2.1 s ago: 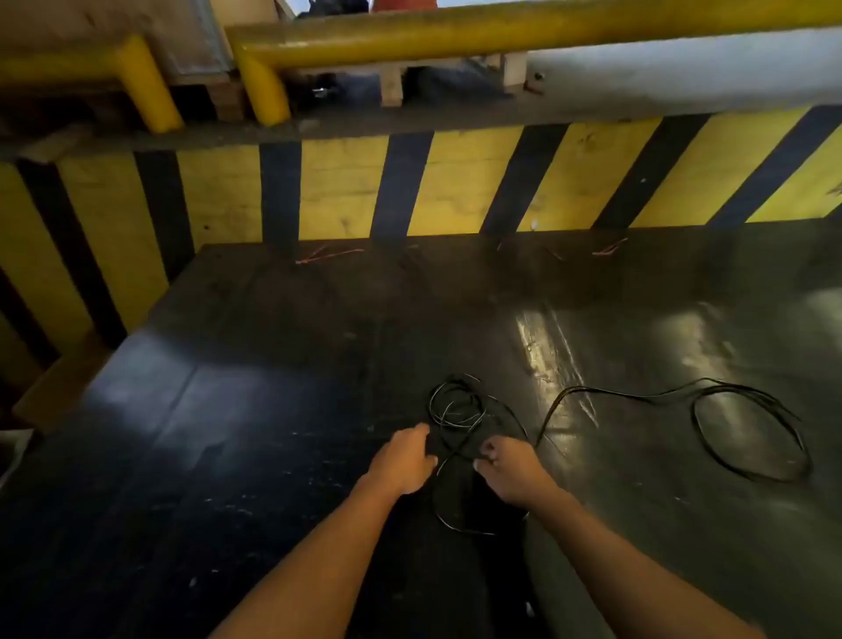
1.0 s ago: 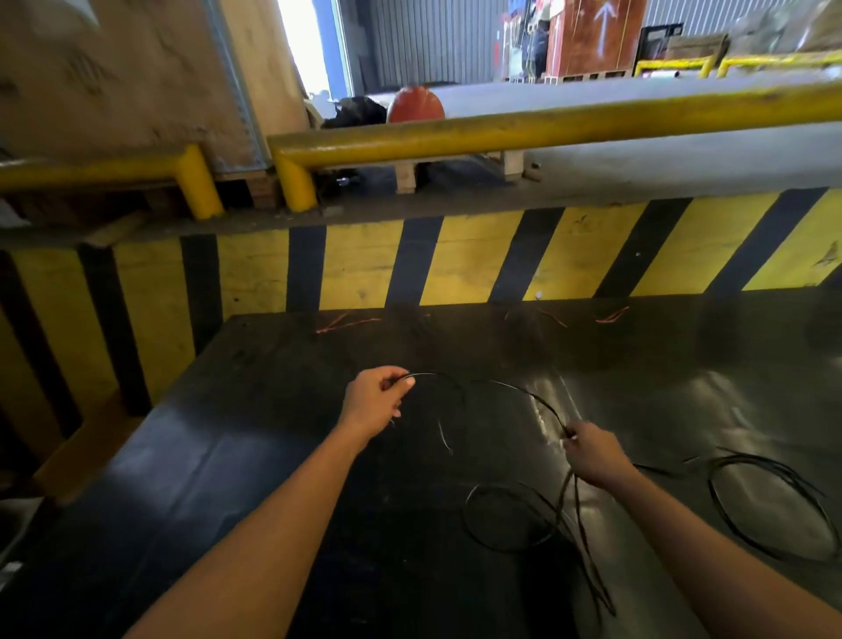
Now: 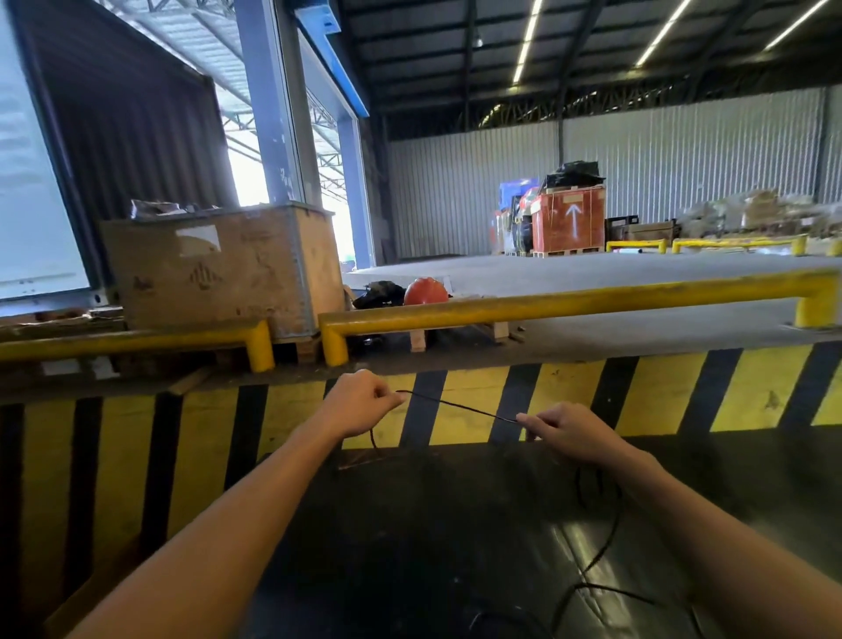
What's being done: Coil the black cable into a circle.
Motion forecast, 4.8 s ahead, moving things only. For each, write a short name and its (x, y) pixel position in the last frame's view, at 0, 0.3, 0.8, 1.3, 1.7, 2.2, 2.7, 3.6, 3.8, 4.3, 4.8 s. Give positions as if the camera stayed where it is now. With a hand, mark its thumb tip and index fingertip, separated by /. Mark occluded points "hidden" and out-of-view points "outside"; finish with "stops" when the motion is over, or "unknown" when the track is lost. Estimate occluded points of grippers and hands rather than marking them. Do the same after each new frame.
black cable: (493, 416) (503, 409) (530, 395) (455, 419) (479, 362) (438, 409) (487, 439) (472, 440) (461, 387) (434, 426) (439, 352)
left hand: (406, 392)/(394, 409) (450, 364)/(430, 389) (421, 329)/(411, 362) (400, 327)/(413, 318) (459, 382)/(485, 385) (424, 325)/(441, 306) (495, 395)/(535, 395) (478, 416)/(510, 415) (450, 338)/(480, 323) (445, 397)/(468, 392) (424, 311)/(450, 294)
right hand: (516, 415)/(525, 444) (490, 401)/(491, 407) (499, 366)/(489, 389) (476, 425)/(478, 439) (497, 307)/(501, 315) (471, 465)/(470, 480) (524, 359)/(520, 366) (525, 329)/(522, 340) (461, 458)/(456, 464) (497, 348)/(506, 355) (425, 480)/(429, 488)

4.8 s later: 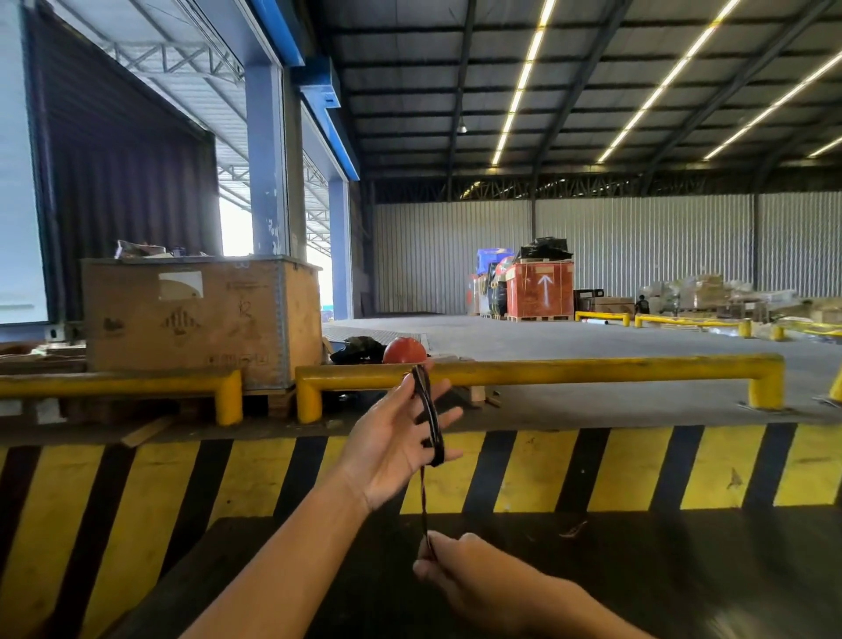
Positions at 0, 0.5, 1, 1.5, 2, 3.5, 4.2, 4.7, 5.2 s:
black cable: (429, 422) (432, 503) (403, 417) (463, 437) (411, 476) (450, 394) (456, 455) (428, 519) (475, 499)
left hand: (417, 381)/(442, 366) (446, 466)/(474, 468) (408, 389)/(426, 402) (461, 395)/(502, 386) (430, 453)/(431, 479) (430, 338)/(473, 343) (444, 389)/(502, 411) (460, 458)/(469, 490) (495, 439)/(492, 480)
right hand: (409, 557)/(412, 566) (522, 397)/(522, 411) (468, 494)/(479, 514) (466, 493)/(460, 488) (503, 439)/(508, 454) (449, 496)/(448, 523) (501, 454)/(503, 470) (492, 458)/(492, 472) (520, 484)/(484, 484)

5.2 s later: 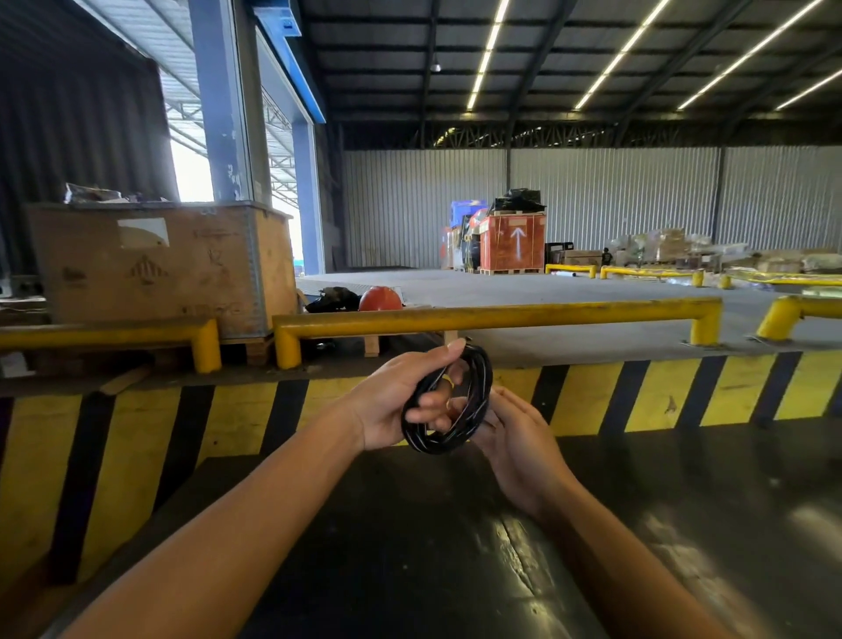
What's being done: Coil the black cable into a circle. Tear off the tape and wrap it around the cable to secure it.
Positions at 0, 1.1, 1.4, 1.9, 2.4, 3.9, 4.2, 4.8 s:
black cable: (449, 398) (524, 569) outside outside (497, 567) (538, 496) (559, 500) (567, 493)
black tape strip with white tab: hidden hidden outside outside (559, 488) (589, 423) (592, 408) (596, 410)
left hand: (465, 345)/(462, 379) (544, 487)/(538, 506) (486, 599)/(488, 561) (482, 634)/(491, 626) (543, 505)/(548, 502) (571, 421)/(588, 415) (591, 423)/(605, 428) (589, 410)/(612, 429)
right hand: (486, 388)/(456, 391) (545, 549)/(528, 544) outside outside (558, 482)/(554, 475) (584, 423)/(589, 403) (594, 401)/(580, 394) (591, 423)/(573, 397)

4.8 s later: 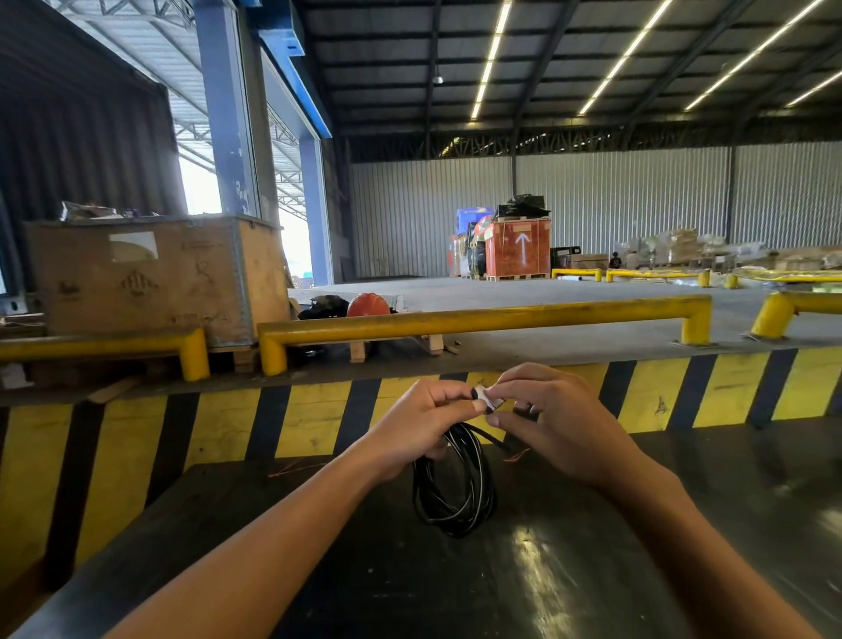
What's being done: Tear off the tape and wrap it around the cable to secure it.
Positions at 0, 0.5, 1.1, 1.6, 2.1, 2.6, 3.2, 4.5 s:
black cable: (454, 480) (459, 473) (468, 460) (468, 444) (467, 418) (474, 423) (466, 414) (477, 499)
black tape strip with white tab: (483, 397) (488, 401) (494, 391) (511, 338) (489, 359) (487, 367) (473, 370) (500, 454)
left hand: (485, 397)/(499, 415) (488, 386)/(478, 421) (487, 370)/(480, 402) (469, 360)/(462, 396) (471, 328)/(475, 362) (487, 342)/(471, 381) (473, 336)/(462, 373) (506, 423)/(494, 435)
right hand: (485, 410)/(473, 386) (493, 390)/(474, 393) (500, 375)/(486, 391) (538, 327)/(517, 328) (501, 351)/(494, 356) (513, 336)/(496, 349) (479, 379)/(480, 377) (509, 454)/(500, 459)

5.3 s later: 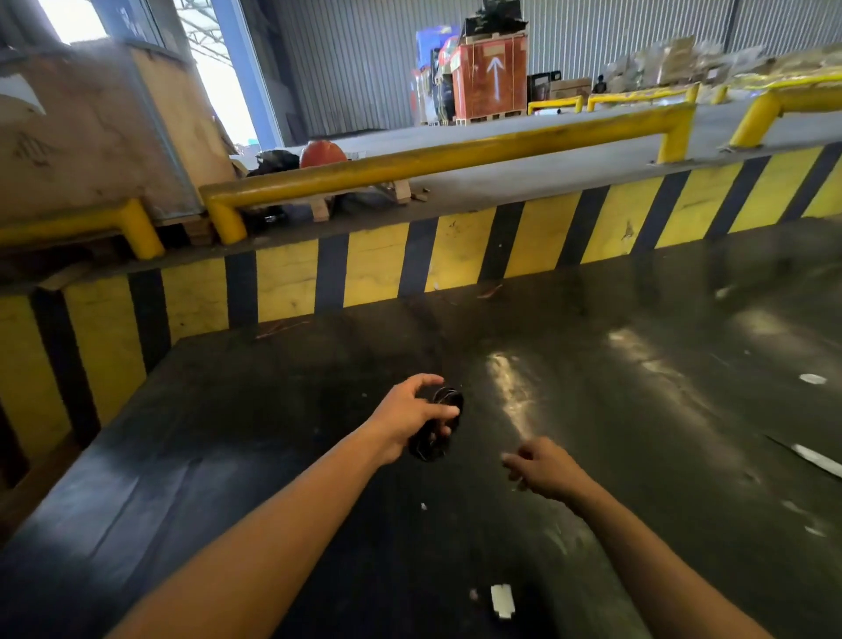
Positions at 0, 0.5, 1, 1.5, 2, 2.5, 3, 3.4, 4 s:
black cable: (437, 424) (421, 483) (422, 437) (457, 284) (444, 223) (440, 223) (431, 199) (433, 227) (452, 223)
black tape strip with white tab: hidden hidden hidden (485, 279) hidden hidden hidden hidden (484, 238)
black tape strip with white tab: (501, 601) (500, 606) (474, 412) (462, 218) (452, 195) (451, 188) (465, 174) (465, 186) (485, 184)
left hand: (454, 414)/(448, 386) (434, 466)/(447, 444) (447, 404)/(452, 409) (458, 245)/(478, 247) (456, 211)/(464, 208) (457, 207)/(464, 213) (459, 178)/(470, 192) (449, 173)/(463, 183) (442, 135)/(465, 168)
right hand: (502, 454)/(508, 475) (490, 596)/(505, 592) (474, 407)/(479, 409) (460, 219)/(462, 211) (441, 188)/(441, 197) (454, 199)/(437, 202) (476, 184)/(484, 162) (472, 200)/(465, 205) (471, 197)/(487, 201)

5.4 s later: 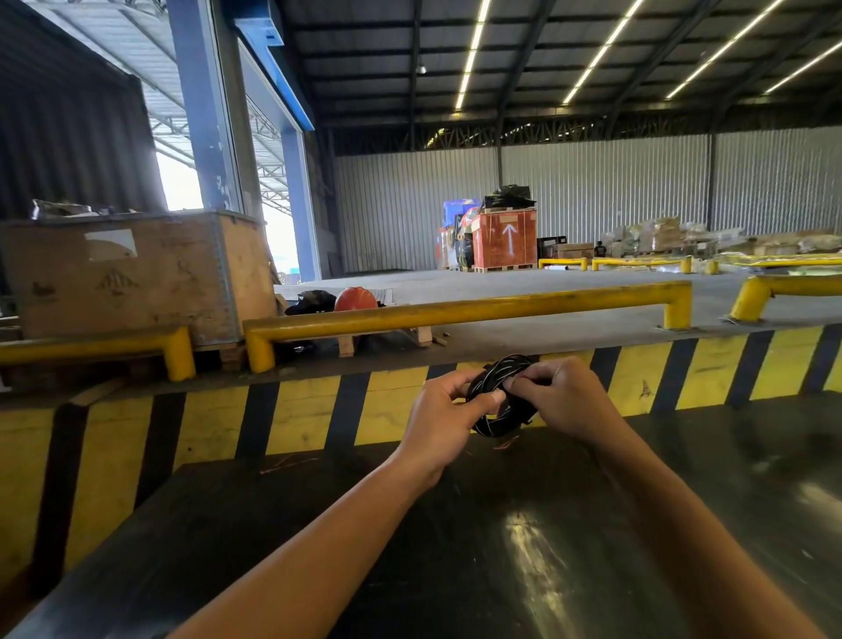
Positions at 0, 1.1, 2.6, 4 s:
black cable: (503, 395) (499, 395) (510, 431) (505, 439)
black tape strip with white tab: hidden hidden (495, 461) (485, 481)
black tape strip with white tab: (507, 383) (510, 392) (526, 402) (540, 412)
left hand: (500, 394)/(503, 375) (498, 400)/(481, 342) (508, 415)/(501, 342) (510, 442)/(507, 414)
right hand: (506, 380)/(505, 382) (527, 405)/(511, 389) (524, 391)/(518, 394) (538, 403)/(527, 412)

